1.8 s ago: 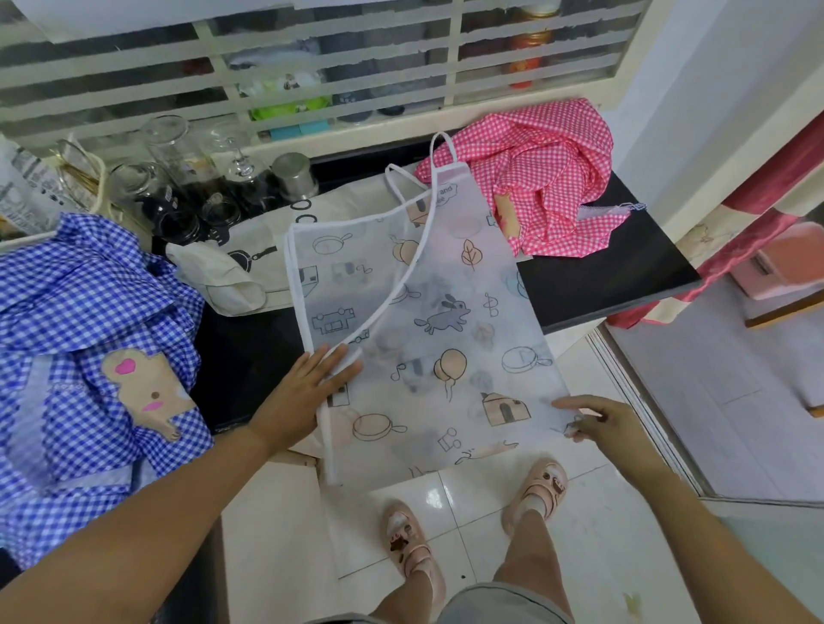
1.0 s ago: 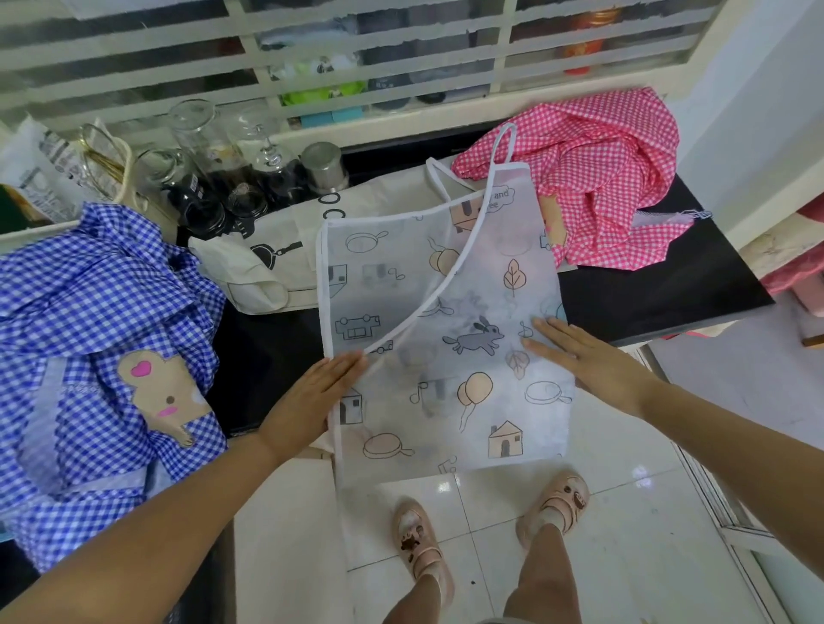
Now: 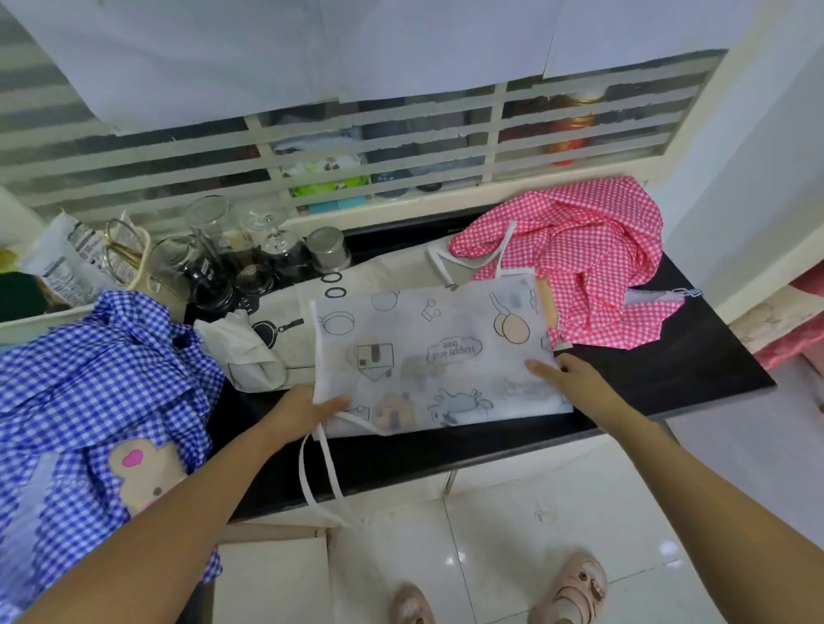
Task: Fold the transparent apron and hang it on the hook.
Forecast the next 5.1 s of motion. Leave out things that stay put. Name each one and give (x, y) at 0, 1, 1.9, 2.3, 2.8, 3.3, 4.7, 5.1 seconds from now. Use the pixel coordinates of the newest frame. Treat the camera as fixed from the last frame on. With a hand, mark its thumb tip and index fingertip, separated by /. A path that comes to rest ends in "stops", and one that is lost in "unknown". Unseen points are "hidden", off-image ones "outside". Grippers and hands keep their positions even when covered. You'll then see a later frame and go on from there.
translucent white apron with cartoon prints: (438, 354) (437, 365) (446, 373) (452, 373) (446, 369) (452, 367) (501, 359) (501, 356)
left hand: (351, 395)/(345, 405) (391, 381)/(374, 339) (421, 384)/(403, 349) (444, 359)/(436, 316) (372, 359)/(337, 323) (328, 435)/(332, 452) (473, 477)/(481, 398) (468, 453)/(471, 376)
right hand: (526, 364)/(534, 379) (546, 344)/(545, 359) (495, 321)/(505, 293) (485, 333)/(481, 307) (499, 320)/(511, 297) (514, 304)/(528, 307) (612, 454)/(546, 387) (612, 371)/(547, 350)

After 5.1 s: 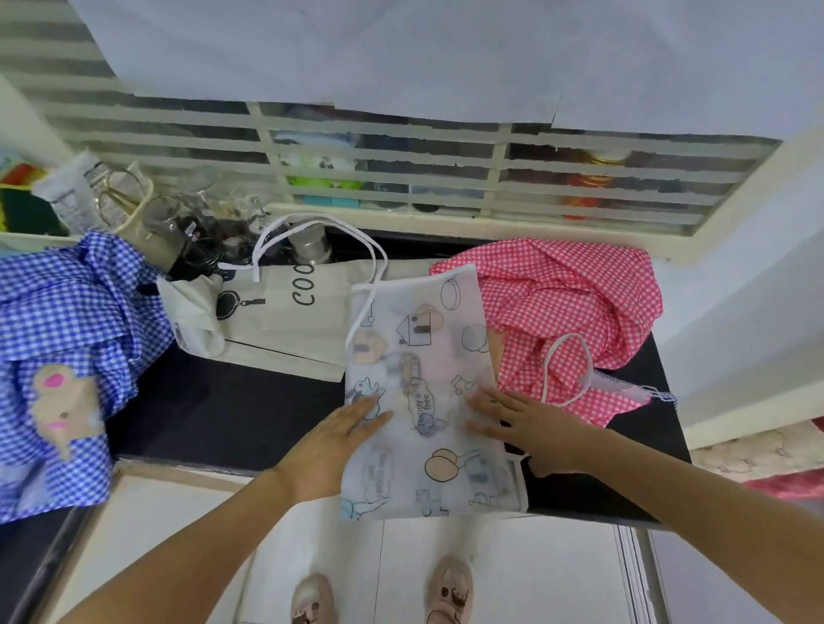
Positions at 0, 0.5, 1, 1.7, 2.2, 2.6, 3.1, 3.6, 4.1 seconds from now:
translucent white apron with cartoon prints: (425, 396) (427, 397) (428, 390) (432, 392) (428, 387) (427, 394) (428, 393) (422, 390) (434, 415)
left hand: (362, 478)/(388, 406) (358, 446)/(386, 430) (367, 410)/(372, 412) (431, 400)/(418, 350) (430, 390)/(411, 342) (418, 385)/(406, 352) (420, 384)/(408, 351) (411, 474)/(411, 403) (378, 424)/(370, 433)
right hand: (532, 451)/(466, 408) (500, 435)/(469, 399) (477, 416)/(476, 394) (484, 393)/(486, 406) (449, 384)/(425, 338) (437, 374)/(441, 349) (430, 398)/(448, 355) (476, 426)/(445, 384) (493, 417)/(505, 428)

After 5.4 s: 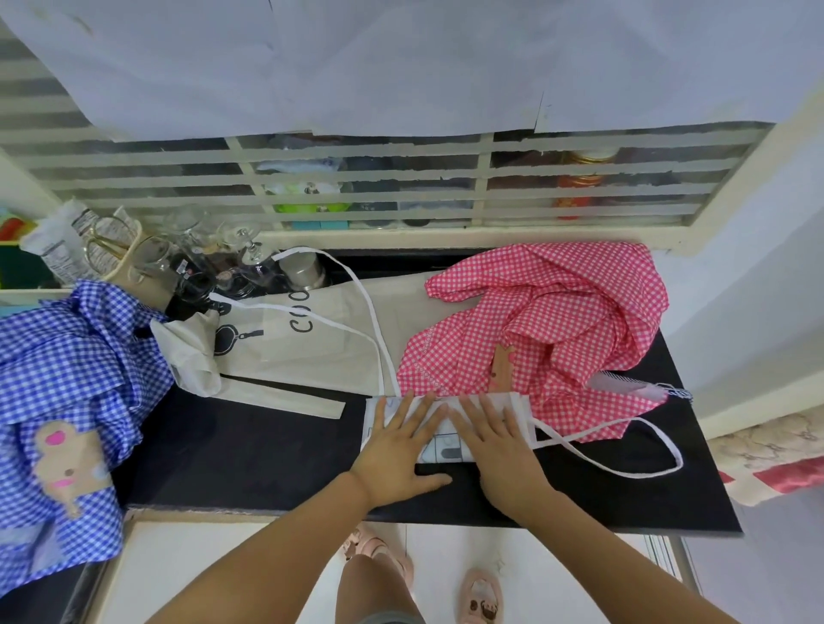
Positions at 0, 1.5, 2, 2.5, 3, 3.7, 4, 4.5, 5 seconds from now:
translucent white apron with cartoon prints: (448, 428) (523, 317) (577, 283) (569, 297) (574, 301) (546, 331) (541, 330) (447, 323) (473, 365)
left hand: (449, 473)/(439, 409) (531, 367)/(553, 333) (598, 376)/(581, 323) (570, 307)/(589, 301) (550, 323)/(555, 308) (537, 342)/(541, 328) (468, 296)/(541, 338) (430, 335)/(432, 308) (444, 376)/(455, 349)
right hand: (481, 486)/(456, 406) (526, 415)/(522, 326) (575, 353)/(574, 335) (562, 347)/(562, 329) (560, 374)/(596, 332) (569, 425)/(575, 364) (590, 407)/(571, 348) (727, 326)/(701, 387) (703, 165)/(688, 211)

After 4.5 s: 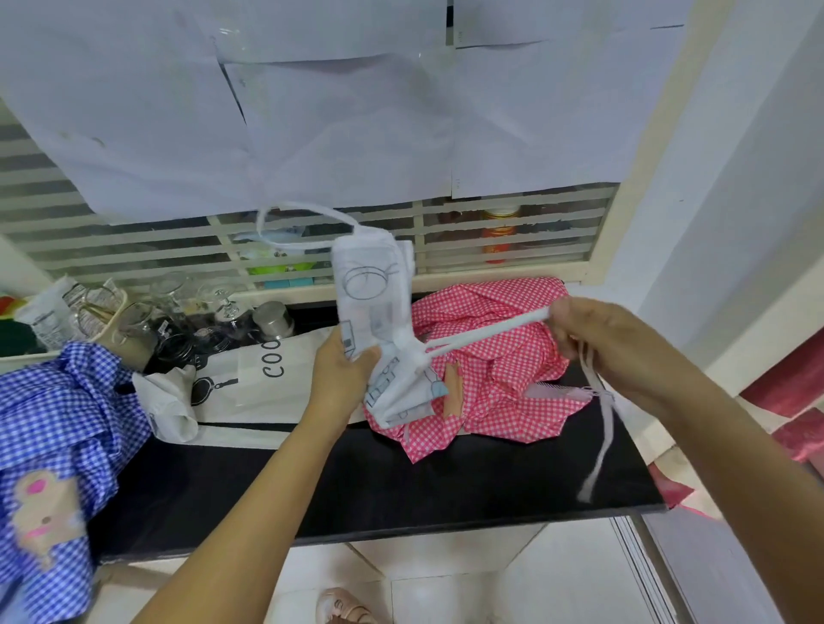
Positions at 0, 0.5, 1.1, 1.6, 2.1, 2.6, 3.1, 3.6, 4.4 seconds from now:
translucent white apron with cartoon prints: (382, 328) (408, 363) (386, 354) (395, 336) (398, 339) (384, 345) (404, 353) (439, 375) (400, 367)
left hand: (376, 347)/(376, 325) (391, 382)/(397, 358) (392, 349)/(409, 342) (416, 337)/(418, 325) (405, 335)/(405, 333) (389, 344)/(385, 337) (406, 349)/(410, 349) (437, 363)/(441, 355) (414, 352)/(427, 354)
right hand: (550, 299)/(551, 346) (531, 207)/(525, 234) (398, 329)/(388, 341) (418, 359)/(401, 308) (454, 394)/(464, 372) (464, 348)/(452, 327) (487, 418)/(479, 398) (443, 338)/(462, 360) (429, 368)/(418, 369)

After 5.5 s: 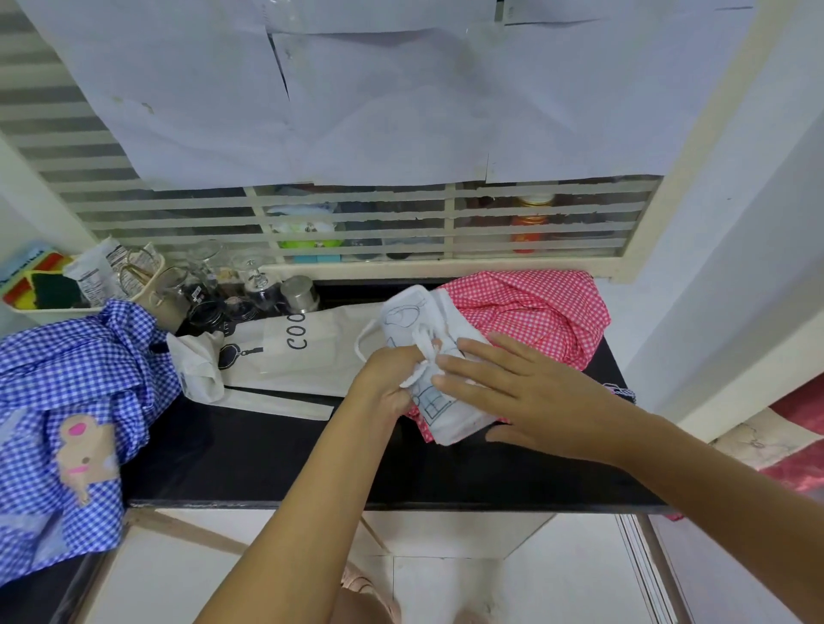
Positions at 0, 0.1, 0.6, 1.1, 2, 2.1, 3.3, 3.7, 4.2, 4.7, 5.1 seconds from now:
translucent white apron with cartoon prints: (435, 360) (448, 366) (456, 343) (460, 318) (447, 304) (447, 302) (461, 345) (467, 337) (462, 355) (449, 389) (459, 369)
left hand: (441, 345)/(445, 350) (451, 356)/(458, 354) (453, 369)/(461, 348) (465, 354)/(478, 339) (435, 318)/(441, 305) (433, 314)/(436, 299) (465, 380)/(488, 363) (473, 315)/(479, 311) (473, 349)/(475, 326) (464, 369)/(468, 344) (465, 343)/(473, 332)
right hand: (479, 436)/(437, 373) (483, 432)/(429, 386) (472, 429)/(426, 360) (459, 359)/(462, 336) (444, 314)/(463, 318) (447, 310)/(464, 310) (471, 390)/(476, 369) (487, 326)/(490, 320) (473, 341)/(468, 329) (464, 374)/(470, 348) (471, 349)/(475, 325)

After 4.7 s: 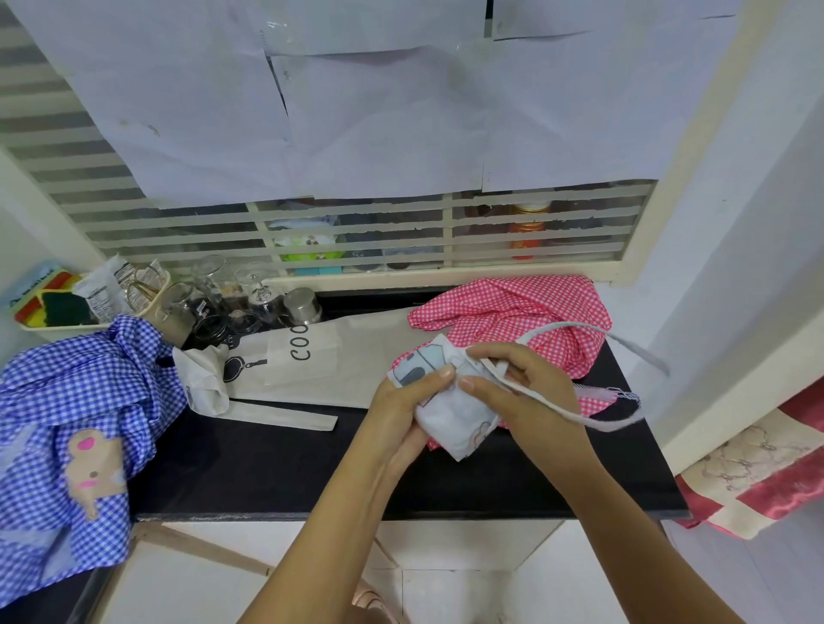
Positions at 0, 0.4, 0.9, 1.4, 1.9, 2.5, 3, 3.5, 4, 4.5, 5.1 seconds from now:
translucent white apron with cartoon prints: (448, 395) (457, 374) (480, 385) (446, 344) (443, 329) (408, 319) (457, 373) (452, 312) (471, 229) (471, 116) (516, 129)
left hand: (461, 375)/(466, 350) (462, 349)/(471, 338) (489, 351)/(494, 351) (436, 335)/(430, 324) (432, 311)/(447, 309) (402, 307)/(409, 303) (468, 375)/(456, 342) (432, 294)/(449, 291) (482, 221)/(482, 210) (471, 75)/(496, 84) (514, 22)/(539, 76)
right hand: (462, 379)/(467, 354) (468, 354)/(471, 330) (483, 354)/(476, 331) (572, 307)/(553, 310) (548, 346)/(528, 366) (475, 382)/(452, 373) (477, 325)/(448, 326) (471, 347)/(492, 362) (555, 178)/(550, 203) (540, 64)/(515, 76) (512, 88)/(520, 103)

